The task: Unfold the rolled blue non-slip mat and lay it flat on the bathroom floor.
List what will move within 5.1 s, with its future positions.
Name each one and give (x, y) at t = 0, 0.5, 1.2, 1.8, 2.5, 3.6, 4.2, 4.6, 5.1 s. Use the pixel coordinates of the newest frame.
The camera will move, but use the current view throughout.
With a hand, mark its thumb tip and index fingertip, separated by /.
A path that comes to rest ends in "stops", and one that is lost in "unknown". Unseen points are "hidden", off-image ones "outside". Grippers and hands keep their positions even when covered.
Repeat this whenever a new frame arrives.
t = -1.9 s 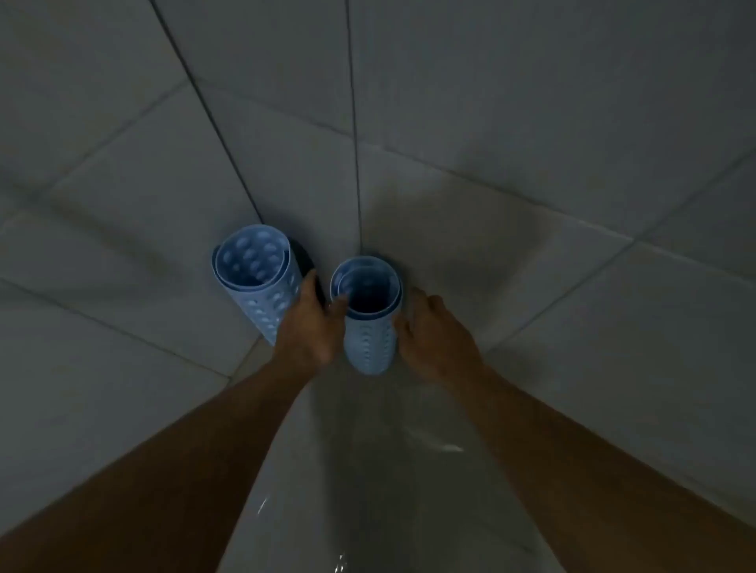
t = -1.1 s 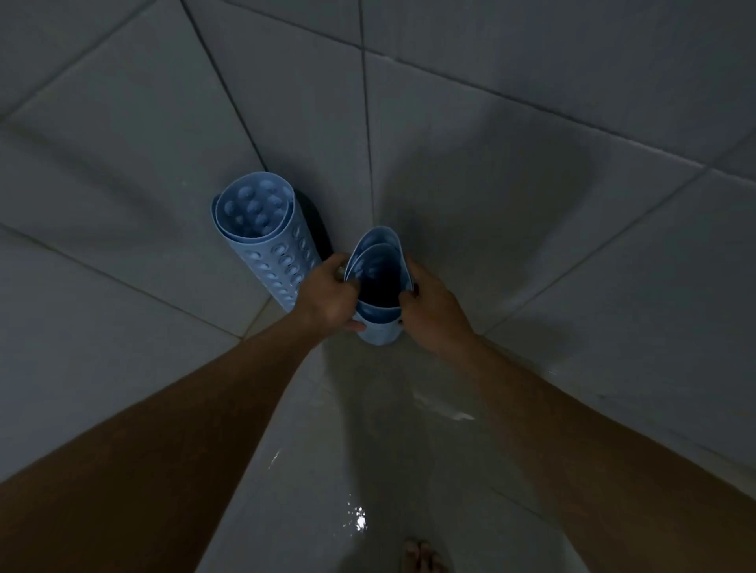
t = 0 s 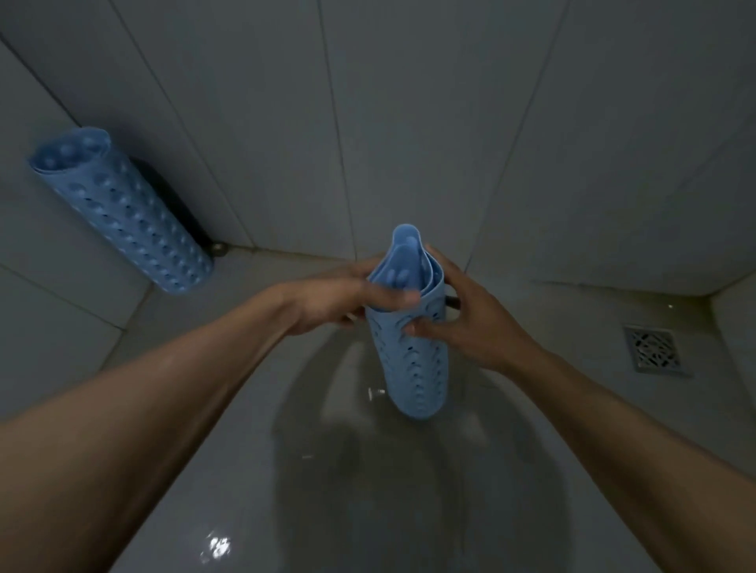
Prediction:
blue non-slip bath mat: (410, 331) (443, 311) (430, 355) (430, 389) (426, 379) (438, 383) (448, 405) (443, 424) (427, 428)
left hand: (418, 303)/(421, 279) (440, 312)/(460, 248) (424, 379)/(427, 336) (425, 366)/(429, 372) (416, 383)/(393, 339) (428, 398)/(412, 348) (406, 415)/(391, 363) (403, 426)/(379, 386) (382, 425)/(383, 384)
right hand: (403, 325)/(417, 245) (453, 300)/(463, 237) (430, 384)/(449, 335) (445, 382)/(441, 373) (450, 403)/(464, 367) (463, 421)/(480, 392) (481, 441)/(480, 409) (462, 451)/(478, 427) (448, 452)/(464, 421)

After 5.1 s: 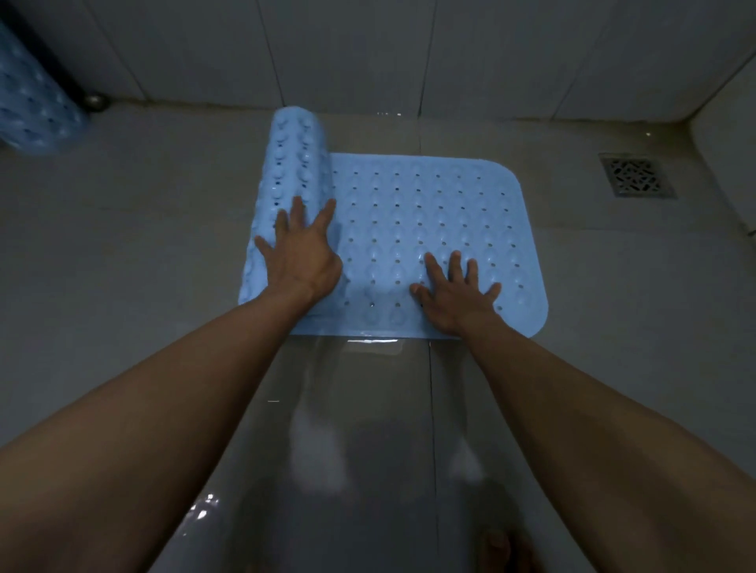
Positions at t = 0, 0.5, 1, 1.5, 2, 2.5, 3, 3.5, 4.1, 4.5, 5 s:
blue non-slip bath mat: (384, 242) (378, 242) (368, 244) (352, 244) (360, 244) (353, 244) (369, 241) stops
left hand: (326, 248)/(324, 199) (314, 270)/(293, 227) (281, 275)/(249, 221) (274, 266)/(256, 233) (292, 271)/(259, 232) (261, 267)/(216, 230) (278, 266)/(231, 228) (291, 267)/(242, 232) stops
right hand: (414, 285)/(432, 255) (414, 287)/(440, 255) (373, 287)/(407, 249) (376, 290)/(415, 252) (391, 289)/(429, 246) (387, 290)/(425, 247) (403, 289)/(442, 247) (417, 291)/(454, 248) stops

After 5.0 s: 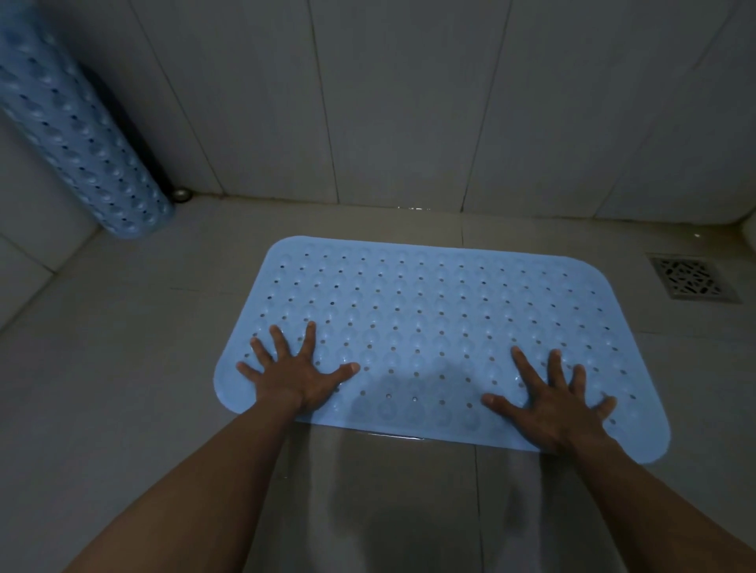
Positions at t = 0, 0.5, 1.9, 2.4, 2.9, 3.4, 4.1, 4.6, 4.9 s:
left hand: (355, 362)/(307, 321) (349, 359)/(305, 319) (329, 271)/(316, 239) (330, 270)/(315, 241) (393, 271)/(376, 245) (491, 294)/(474, 264) (489, 294)/(479, 263) (433, 312)/(420, 279) (335, 331)/(324, 298)
right hand: (486, 395)/(521, 348) (483, 393)/(520, 346) (350, 269)/(363, 247) (354, 266)/(363, 247) (442, 273)/(455, 249) (522, 293)/(530, 268) (523, 291)/(532, 268) (485, 297)/(505, 270) (358, 338)/(379, 308)

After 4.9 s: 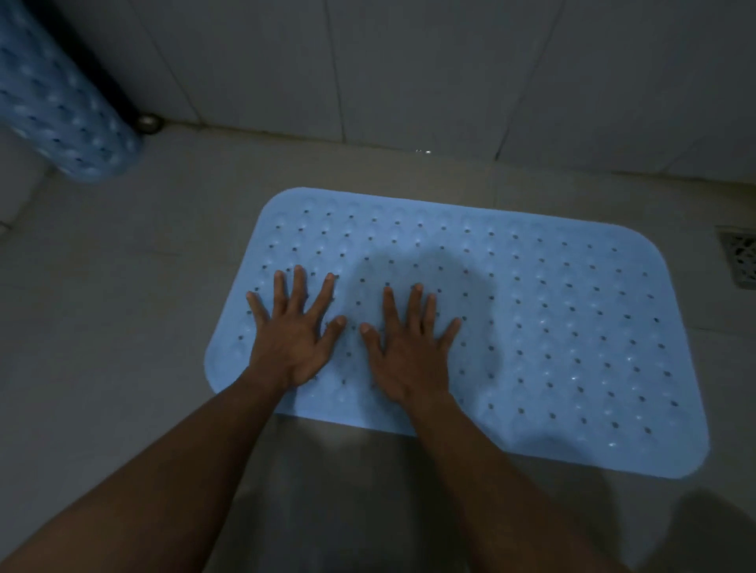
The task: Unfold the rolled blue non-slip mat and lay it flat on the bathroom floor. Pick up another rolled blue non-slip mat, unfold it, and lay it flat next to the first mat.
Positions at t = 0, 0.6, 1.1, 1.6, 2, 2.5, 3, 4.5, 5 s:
left hand: (341, 316)/(327, 273) (337, 333)/(318, 283) (348, 325)/(326, 281) (549, 373)/(529, 311) (552, 371)/(528, 310) (549, 361)/(531, 308) (477, 316)/(464, 264) outside outside
right hand: (368, 327)/(393, 288) (360, 332)/(384, 292) (407, 331)/(420, 293) (584, 354)/(598, 318) (580, 352)/(594, 315) (583, 354)/(593, 316) (543, 317)/(552, 273) outside outside

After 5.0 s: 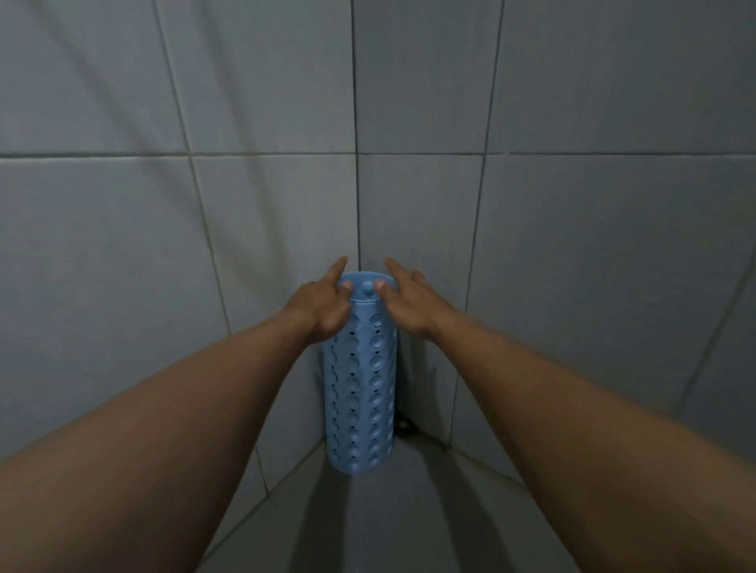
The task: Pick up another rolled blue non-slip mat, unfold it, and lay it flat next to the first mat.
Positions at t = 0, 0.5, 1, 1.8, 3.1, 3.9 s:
blue non-slip bath mat: (360, 372) (361, 372) (368, 376) (448, 456) outside outside
left hand: (347, 280)/(339, 255) (361, 287)/(339, 281) (358, 326)/(372, 327) (505, 312)/(500, 335) unknown
right hand: (376, 278)/(390, 258) (377, 300)/(383, 296) (375, 388)/(376, 325) (489, 432)/(511, 346) unknown

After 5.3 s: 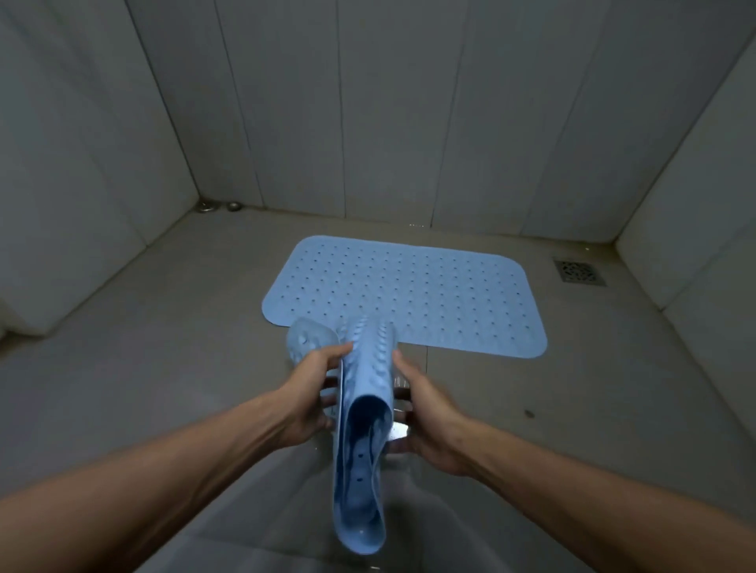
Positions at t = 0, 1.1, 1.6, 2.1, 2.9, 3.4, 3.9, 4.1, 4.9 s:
blue non-slip bath mat: (360, 419) (364, 425) (352, 436) (339, 436) (332, 433) (350, 434) (361, 438) (367, 437) (378, 443)
left hand: (355, 350)/(364, 373) (350, 378)/(374, 383) (314, 395)/(311, 363) (305, 449)/(288, 407) (300, 436)/(285, 398) (328, 445)/(305, 405) (378, 451)/(374, 404) (390, 451)/(393, 414) (468, 466)/(450, 422)
right hand: (393, 351)/(369, 372) (353, 436)/(395, 386) (370, 455)/(373, 390) (328, 444)/(359, 393) (334, 457)/(362, 399) (354, 449)/(411, 399) (429, 465)/(441, 405) (445, 472)/(451, 435) (513, 505)/(524, 454)

